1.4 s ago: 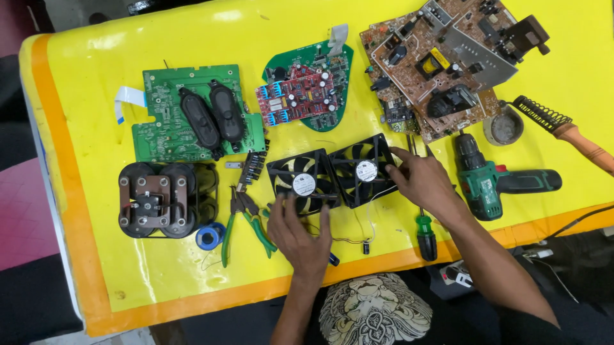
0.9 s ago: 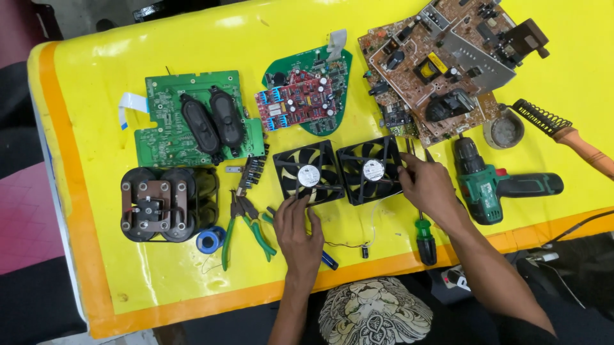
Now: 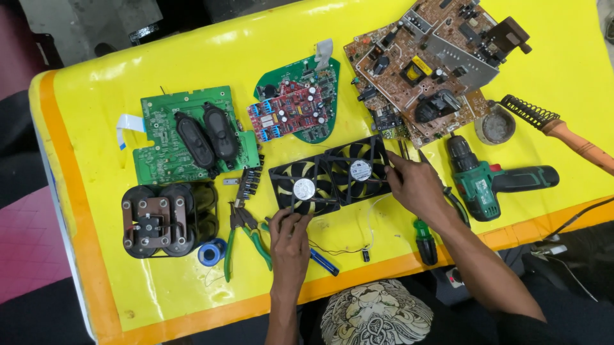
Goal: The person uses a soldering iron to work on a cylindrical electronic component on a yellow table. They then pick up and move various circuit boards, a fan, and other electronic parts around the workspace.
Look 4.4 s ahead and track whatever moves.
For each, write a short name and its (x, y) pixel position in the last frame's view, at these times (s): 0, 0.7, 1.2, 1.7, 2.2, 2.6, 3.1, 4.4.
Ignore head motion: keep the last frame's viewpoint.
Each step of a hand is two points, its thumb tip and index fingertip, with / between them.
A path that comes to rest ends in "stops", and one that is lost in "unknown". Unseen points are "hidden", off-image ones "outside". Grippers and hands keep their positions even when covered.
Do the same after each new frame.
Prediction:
small dark-handled screwdriver: hidden (414, 170) (414, 170) (414, 170) (414, 170) (414, 170) (409, 162) (421, 201)
thin white wire: (341, 251) hidden hidden hidden (355, 223) (351, 222) (354, 224) (340, 247)
left hand: (303, 224)/(310, 214) (385, 251)/(377, 232) (379, 239)/(374, 223) (373, 241)/(369, 225) (353, 235)/(352, 229) (350, 236)/(348, 230) (358, 244)/(351, 235) (331, 241)/(320, 233)
right hand: (388, 169)/(386, 152) (415, 235)/(432, 216) (423, 244)/(443, 204) (441, 225)/(461, 205) (436, 228)/(454, 222) (439, 228)/(455, 218) (410, 173)/(415, 159) (410, 199)/(412, 189)

